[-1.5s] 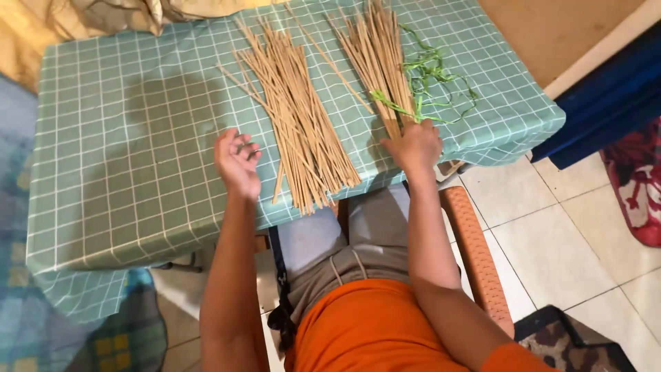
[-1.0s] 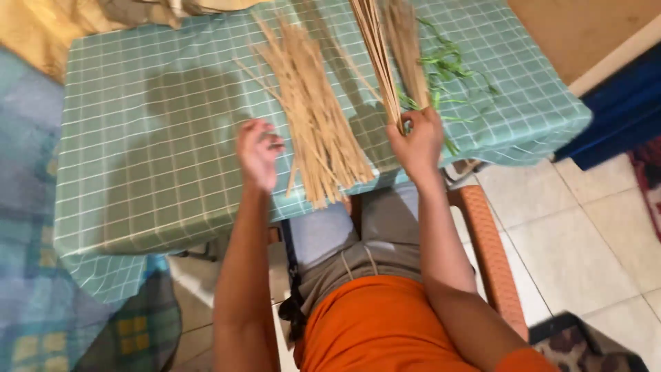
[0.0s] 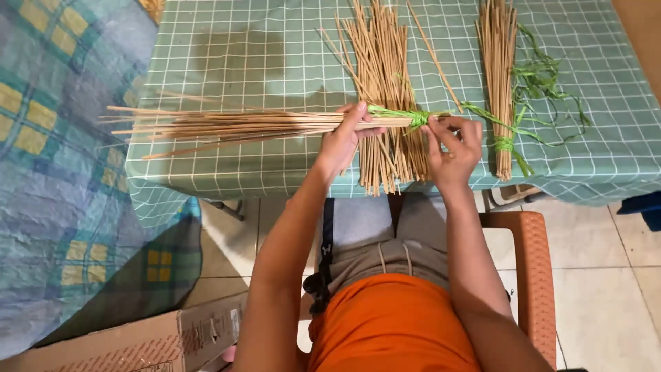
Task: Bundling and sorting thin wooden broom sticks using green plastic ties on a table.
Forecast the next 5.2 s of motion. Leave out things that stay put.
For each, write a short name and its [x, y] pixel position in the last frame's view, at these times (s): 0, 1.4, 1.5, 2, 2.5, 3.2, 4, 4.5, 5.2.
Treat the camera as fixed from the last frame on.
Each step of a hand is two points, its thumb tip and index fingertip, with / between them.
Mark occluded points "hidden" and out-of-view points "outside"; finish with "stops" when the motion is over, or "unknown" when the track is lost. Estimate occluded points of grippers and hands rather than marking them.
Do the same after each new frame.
bundle of thin wooden sticks: [284, 124] [281, 119] [278, 120] [265, 120] [277, 114] [283, 116] [254, 113] [260, 105] [274, 108]
green plastic tie: [417, 119] [424, 124] [422, 126] [404, 121] [392, 111] [394, 104] [412, 121] [411, 126] [544, 76]
left hand: [361, 109]/[366, 119] [366, 102]/[377, 116] [363, 101]/[371, 116] [352, 101]/[364, 120] [321, 90]/[335, 108] [318, 88]/[332, 105] [348, 98]/[358, 119] [338, 95]/[346, 115] [316, 88]/[327, 103]
right hand: [423, 123]/[430, 120] [438, 130]/[424, 141] [436, 130]/[423, 145] [413, 147]/[400, 148] [444, 137]/[430, 137] [476, 125]/[489, 104] [401, 142]/[407, 110] [424, 135]/[426, 130] [547, 95]/[549, 95]

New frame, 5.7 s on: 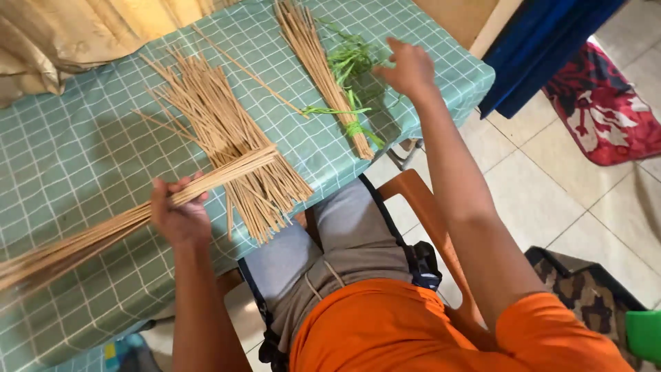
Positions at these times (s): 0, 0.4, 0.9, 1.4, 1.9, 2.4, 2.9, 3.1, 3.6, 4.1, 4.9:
bundle of thin wooden sticks: [119, 223] [110, 215] [82, 164] [216, 120] hidden hidden hidden hidden hidden hidden hidden
bundle of thin wooden sticks: [322, 77] [322, 77] [322, 77] [322, 77] [316, 72] [304, 70] [262, 82] [224, 111] [133, 203] [131, 231] [121, 239]
green plastic tie: [354, 129] [354, 129] [354, 129] [354, 129] [345, 124] [328, 128] [290, 137] [277, 159] [254, 172] [254, 168] [230, 157]
left hand: [157, 182]/[177, 190] [185, 173]/[206, 181] [182, 165]/[207, 167] [208, 167]/[202, 162] [201, 170]/[199, 167] [202, 173]/[203, 171] [206, 174]/[211, 171] [203, 172]/[213, 163] [222, 176]/[211, 174] [234, 181]/[219, 180] [191, 181]/[177, 183]
right hand: [376, 68]/[389, 36] [279, 139]/[270, 119] [226, 204]/[222, 183] [265, 176]/[262, 150] [336, 136]/[353, 124] [321, 141]/[338, 136] [293, 144]/[292, 142] [280, 170]/[279, 156] [262, 180]/[259, 164] [268, 169]/[266, 171] [295, 149]/[285, 157]

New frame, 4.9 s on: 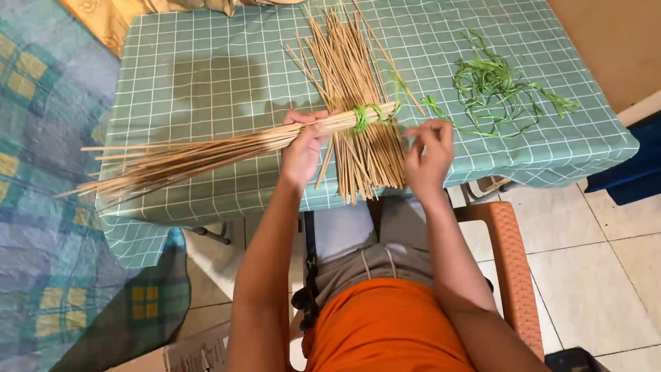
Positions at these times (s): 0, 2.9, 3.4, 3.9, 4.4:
bundle of thin wooden sticks: [243, 147] [308, 118] [313, 117] hidden hidden
left hand: [322, 123]/[311, 120] [332, 127]/[328, 129] [329, 114]/[326, 130] [325, 113]/[315, 106] [308, 116]/[301, 115]

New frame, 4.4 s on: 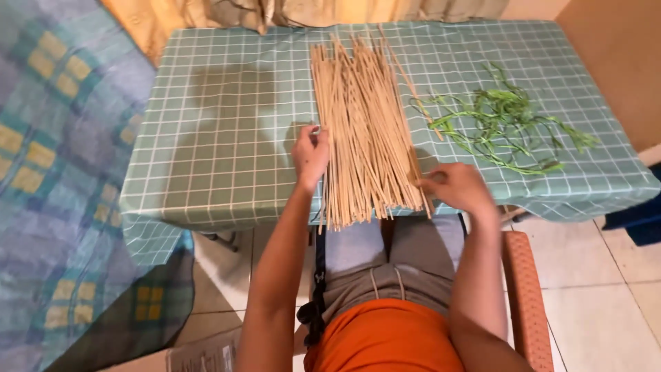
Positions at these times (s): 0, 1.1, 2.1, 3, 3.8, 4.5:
small bunch of thin wooden sticks: hidden [405, 89] [334, 104] [341, 100] [337, 114] [328, 105]
left hand: [327, 129]/[320, 128] [346, 132]/[353, 139] [353, 129]/[359, 128] [357, 130]/[359, 127] [346, 128]/[351, 129] [344, 127]/[351, 125]
right hand: [421, 184]/[430, 180] [426, 145]/[426, 145] [414, 169]/[418, 165] [376, 172]/[376, 168] [378, 213]/[379, 196] [372, 189]/[372, 178]

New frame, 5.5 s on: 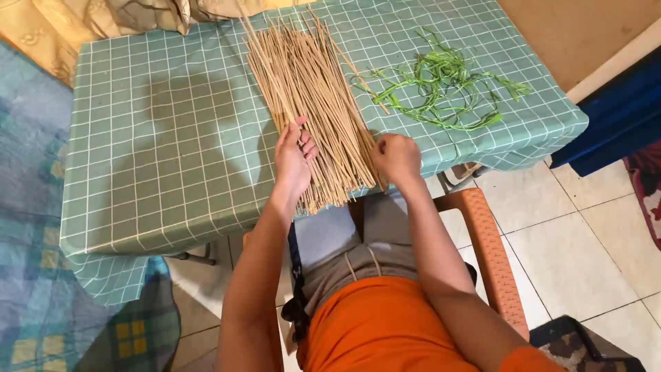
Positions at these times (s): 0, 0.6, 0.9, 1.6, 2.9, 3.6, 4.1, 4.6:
small bunch of thin wooden sticks: [277, 88] [284, 89] [282, 93] [269, 102] [270, 97] [267, 102] [284, 104] [266, 100]
left hand: [291, 124]/[306, 118] [304, 127]/[314, 121] [302, 125]/[310, 121] [280, 123]/[296, 119] [290, 127]/[304, 119] [281, 127]/[297, 131] [292, 128]/[311, 136] [277, 124]/[295, 134]
right hand: [377, 148]/[378, 151] [333, 157]/[330, 155] [329, 166]/[323, 163] [326, 176]/[327, 172] [324, 166]/[325, 168] [324, 189]/[327, 175] [326, 192]/[333, 176] [356, 167]/[365, 163]

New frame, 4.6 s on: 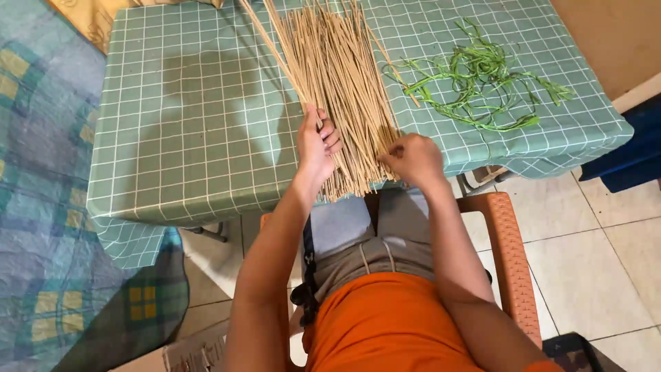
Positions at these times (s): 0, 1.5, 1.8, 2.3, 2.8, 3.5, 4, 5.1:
small bunch of thin wooden sticks: [297, 81] [309, 93] [307, 89] [308, 89] [304, 82] [314, 78] [314, 89] [308, 80]
left hand: [306, 106]/[323, 118] [319, 107]/[331, 117] [309, 103]/[332, 119] [313, 105]/[335, 122] [310, 108]/[329, 125] [337, 105]/[349, 120] [308, 107]/[335, 125] [311, 107]/[332, 129]
right hand: [381, 159]/[390, 155] [352, 194]/[354, 167] [348, 178]/[359, 165] [349, 175]/[369, 159] [383, 156]/[394, 159] [359, 155]/[358, 156] [358, 196]/[375, 181] [408, 150]/[397, 135]

